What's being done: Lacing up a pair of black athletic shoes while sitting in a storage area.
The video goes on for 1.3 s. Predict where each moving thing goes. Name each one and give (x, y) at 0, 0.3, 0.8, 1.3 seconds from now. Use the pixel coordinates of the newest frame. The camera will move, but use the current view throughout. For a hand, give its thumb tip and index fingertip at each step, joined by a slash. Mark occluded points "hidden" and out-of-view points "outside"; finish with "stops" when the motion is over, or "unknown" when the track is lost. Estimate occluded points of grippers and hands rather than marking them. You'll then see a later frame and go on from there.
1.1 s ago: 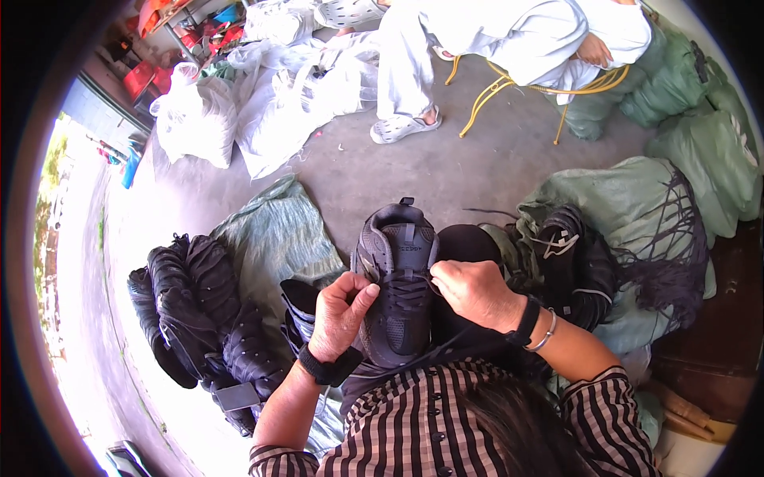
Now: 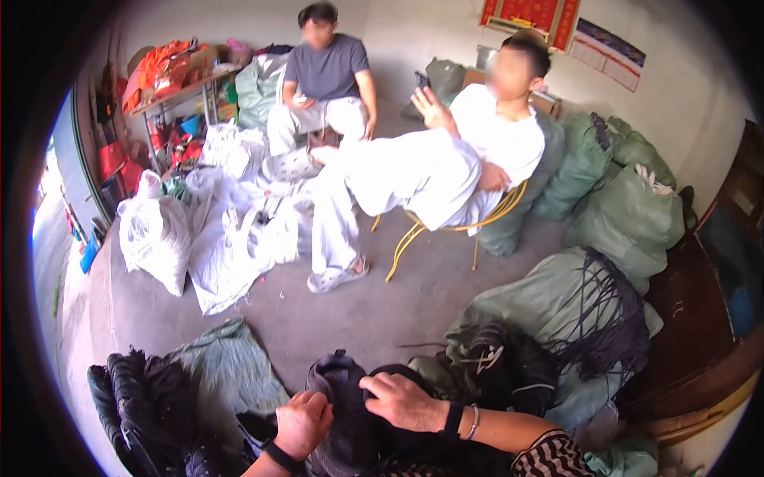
black athletic shoe: (344, 413) (347, 408) (345, 409) (343, 395)
black shoelace: (352, 417) (357, 411) (367, 399) (378, 383)
left hand: (329, 408)/(321, 410) (333, 404)/(333, 388) (325, 407)/(335, 400) (360, 405)/(363, 398)
right hand: (377, 408)/(379, 405) (378, 401)/(376, 397) (369, 406)/(370, 402) (385, 324)/(387, 333)

